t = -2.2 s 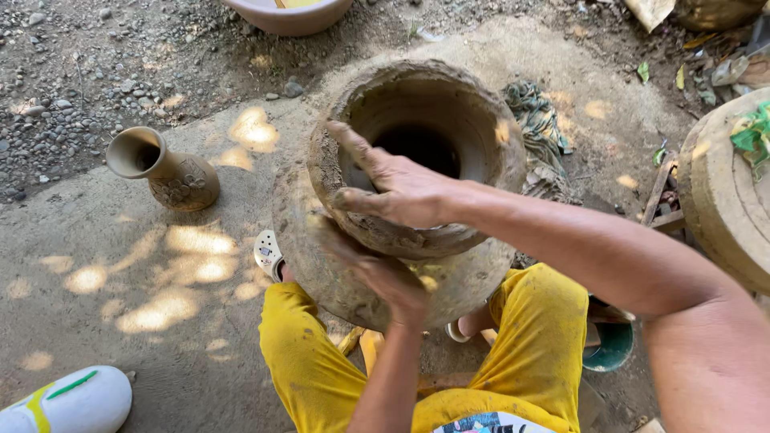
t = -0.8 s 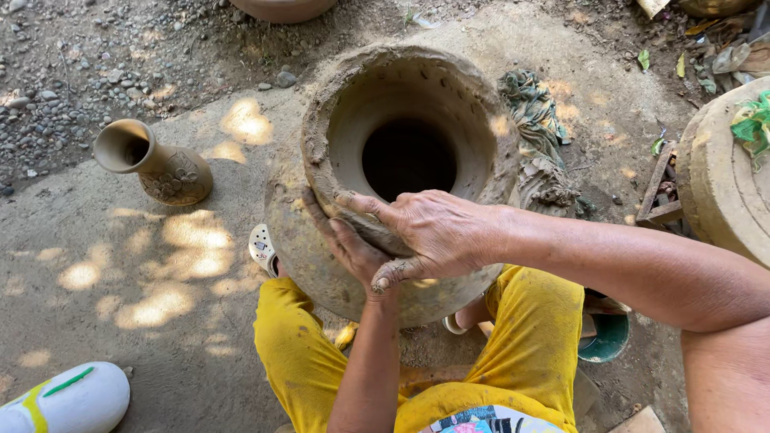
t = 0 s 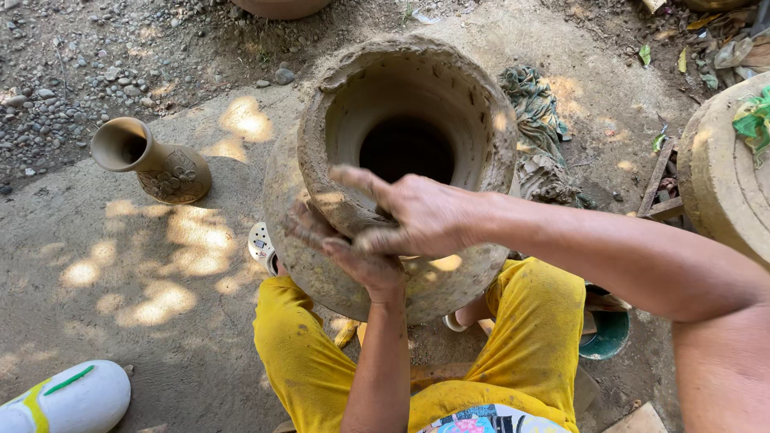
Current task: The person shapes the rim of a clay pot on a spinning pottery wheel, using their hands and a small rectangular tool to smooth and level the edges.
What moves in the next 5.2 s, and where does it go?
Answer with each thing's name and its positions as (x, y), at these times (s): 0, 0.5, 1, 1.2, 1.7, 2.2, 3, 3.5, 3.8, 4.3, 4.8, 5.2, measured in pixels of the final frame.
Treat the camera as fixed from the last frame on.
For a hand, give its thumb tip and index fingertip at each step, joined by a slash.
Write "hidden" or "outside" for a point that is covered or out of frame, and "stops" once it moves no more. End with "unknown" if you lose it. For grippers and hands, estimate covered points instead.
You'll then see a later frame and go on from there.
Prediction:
large wet clay pot: (407, 144) (409, 144) (411, 145) (412, 145) (412, 144) (409, 141) (406, 145) (366, 158) (374, 149) (387, 138) stops
round clay-stained pottery wheel: (391, 255) (391, 255) (391, 255) (391, 255) (391, 255) (391, 255) (391, 255) (374, 276) (368, 272) (371, 262) (366, 268) (366, 268)
left hand: (322, 252)/(305, 208) (337, 225)/(306, 200) (390, 228)/(341, 202) (331, 229)/(297, 206) (339, 221)/(308, 200) (332, 212)/(340, 189) (274, 173)/(290, 134) (269, 214)/(219, 225) (270, 212)/(238, 219) (322, 271)/(300, 295) (427, 333)/(419, 328) (427, 336)/(418, 323)
right hand: (367, 248)/(350, 168) (385, 293)/(353, 180) (363, 281)/(338, 178) (377, 264)/(353, 173) (392, 275)/(354, 176) (382, 270)/(355, 171) (580, 50)/(564, 7) (500, 100)/(502, 88) (505, 123)/(508, 113) (513, 143)/(516, 133) (508, 151)/(513, 140) (499, 157)/(505, 144)

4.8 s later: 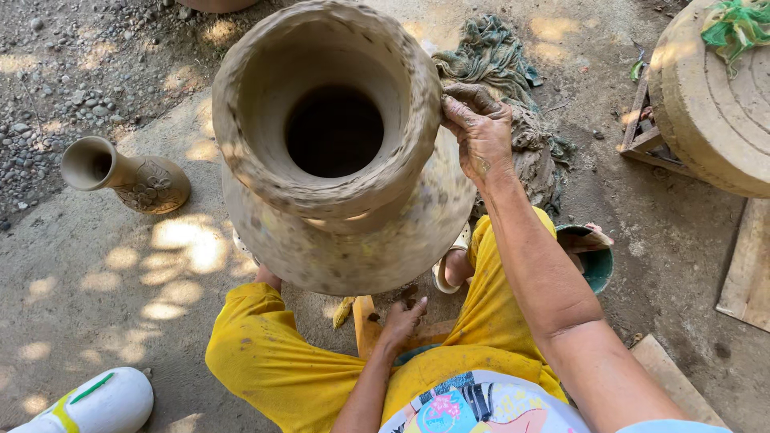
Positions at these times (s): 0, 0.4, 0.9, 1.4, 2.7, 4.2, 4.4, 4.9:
large wet clay pot: (328, 118) (327, 115) (330, 123) (326, 127) (338, 129) (345, 116) stops
left hand: (427, 299)/(421, 296) (427, 302)/(419, 291) (429, 306)/(419, 293) (428, 310)/(417, 296) (429, 309)/(419, 301) (292, 255)/(276, 268) (321, 270)/(308, 277) (261, 248)/(245, 259)
right hand: (449, 101)/(451, 89) (443, 110)/(447, 95) (443, 130)/(446, 120) (445, 188)/(442, 181) (413, 112)/(435, 99) (434, 111)/(433, 94) (424, 117)/(428, 98) (424, 144)/(431, 139)

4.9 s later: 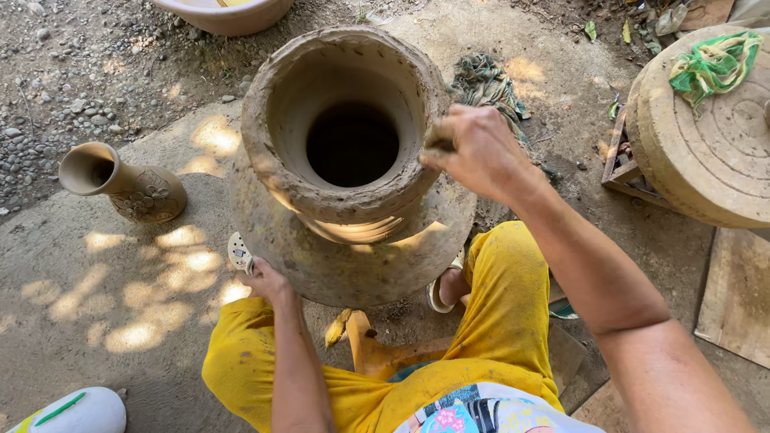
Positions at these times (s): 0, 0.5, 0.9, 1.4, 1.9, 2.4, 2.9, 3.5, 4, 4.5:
left hand: (258, 260)/(241, 272) (257, 244)/(244, 247) (282, 271)/(276, 281) (331, 292)/(331, 296) (403, 280)/(414, 289) (283, 262)/(258, 272) (302, 267)/(270, 288) (304, 269)/(271, 287) (290, 262)/(252, 277) (273, 245)/(240, 257)
right hand: (428, 155)/(434, 152) (427, 70)/(423, 70) (423, 120)/(430, 107) (423, 133)/(427, 115) (430, 156)/(436, 150) (383, 187)/(378, 183) (283, 202)/(274, 201) (324, 219)/(278, 222) (294, 251)/(274, 226) (401, 274)/(379, 258)

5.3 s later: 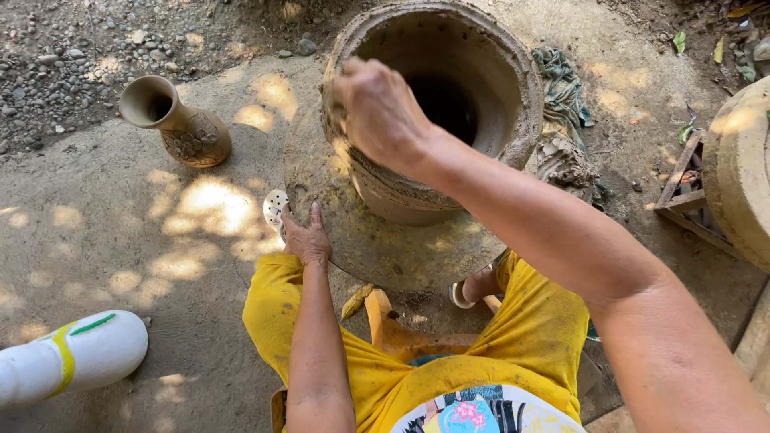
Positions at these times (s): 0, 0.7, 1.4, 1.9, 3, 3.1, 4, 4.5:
large wet clay pot: (431, 111) (426, 106) (430, 114) (430, 117) (394, 124) stops
round clay-stained pottery wheel: (397, 237) (400, 244) (400, 239) (402, 241) (376, 240) (385, 235) (405, 168) (449, 220)
left hand: (316, 205)/(283, 207) (315, 206)/(281, 208) (314, 206)/(282, 209) (316, 208)/(284, 210) (296, 213)/(250, 232) (289, 221)/(250, 235) (399, 290)/(386, 292) (462, 332)/(452, 322)
right hand: (336, 101)/(347, 110) (329, 175)/(329, 175) (354, 116)/(352, 102) (426, 167)/(415, 165) (591, 285)/(584, 252) (663, 289)/(665, 265) (552, 300)/(552, 300) (590, 323)/(587, 310)

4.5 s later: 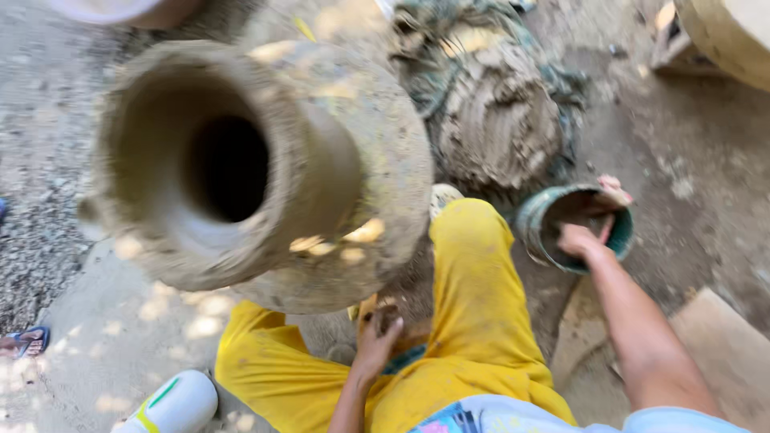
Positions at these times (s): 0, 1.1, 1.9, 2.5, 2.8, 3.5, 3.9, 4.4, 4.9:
large wet clay pot: (223, 166) (283, 142) (257, 139) (261, 139) (264, 129) (256, 131) (261, 133) (272, 122) (272, 122)
round clay-stained pottery wheel: (349, 210) (321, 259) (308, 256) (303, 268) (309, 257) (310, 257) (310, 257) (329, 250) (326, 253)
left hand: (399, 322)/(392, 310) (196, 268)/(178, 276) (398, 305)/(395, 290) (263, 301)/(270, 291) (216, 274)/(216, 282) (404, 295)/(399, 278) (401, 314)/(398, 295) (165, 255)/(159, 264) (254, 285)/(229, 309)
right hand: (554, 238)/(551, 222) (88, 133)/(9, 44) (215, 91)/(204, 10) (208, 99)/outside (214, 99)/outside (218, 111)/(218, 25) (216, 109)/(201, 5) (215, 109)/(196, 9) (210, 107)/(196, 11)

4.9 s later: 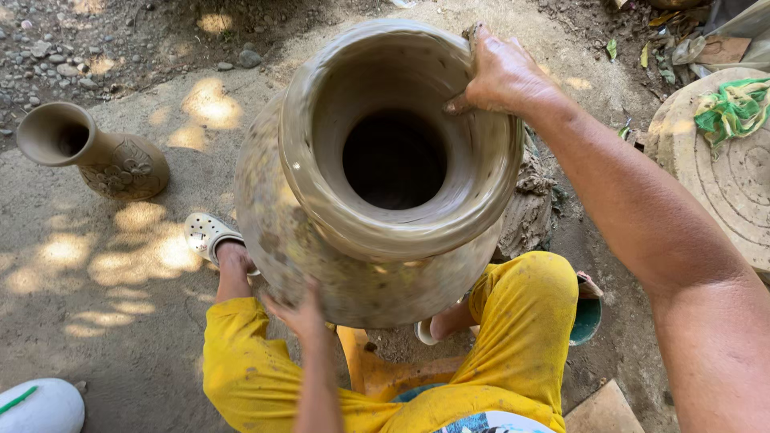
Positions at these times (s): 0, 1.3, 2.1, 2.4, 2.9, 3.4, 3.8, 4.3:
left hand: (315, 277)/(262, 294) (284, 278)/(263, 288) (261, 242)/(228, 250) (432, 326)/(425, 314) (437, 336)/(427, 315) (437, 343)/(425, 320) (402, 340)/(403, 334) (305, 270)/(263, 291)
right hand: (445, 115)/(479, 54) (445, 122)/(483, 39) (452, 130)/(485, 23) (445, 119)/(470, 12) (449, 113)/(476, 7) (449, 114)/(476, 3) (450, 113)/(472, 8) (460, 105)/(485, 19)

